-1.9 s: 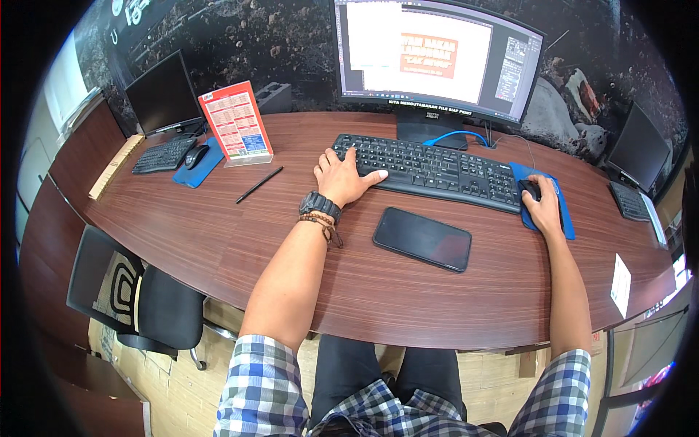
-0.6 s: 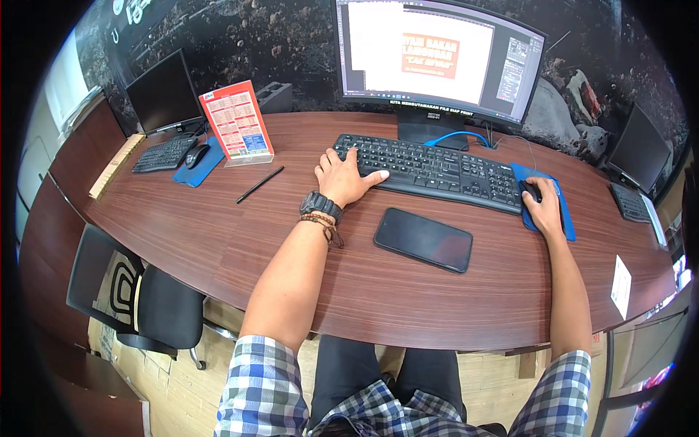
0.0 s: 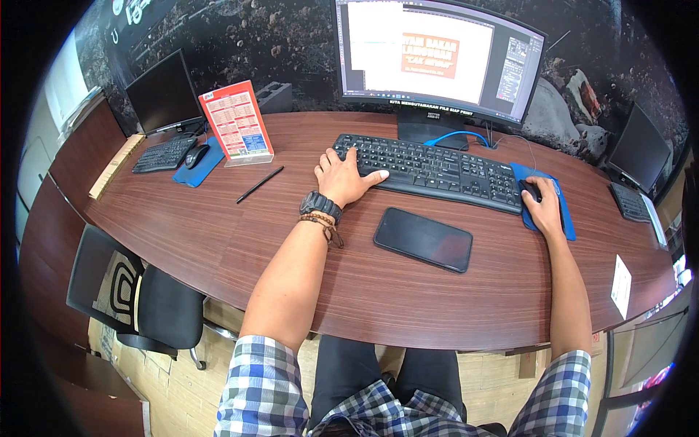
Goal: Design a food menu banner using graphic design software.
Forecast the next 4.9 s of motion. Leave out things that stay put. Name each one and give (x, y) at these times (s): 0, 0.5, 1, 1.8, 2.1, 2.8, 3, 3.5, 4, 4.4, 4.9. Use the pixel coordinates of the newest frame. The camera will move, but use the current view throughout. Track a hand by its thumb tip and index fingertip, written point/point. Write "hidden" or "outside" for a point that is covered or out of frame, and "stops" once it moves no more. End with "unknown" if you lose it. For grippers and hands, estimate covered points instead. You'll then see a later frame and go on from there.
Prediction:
right hand: (527, 194)/(530, 181) (527, 287)/(518, 287) unknown

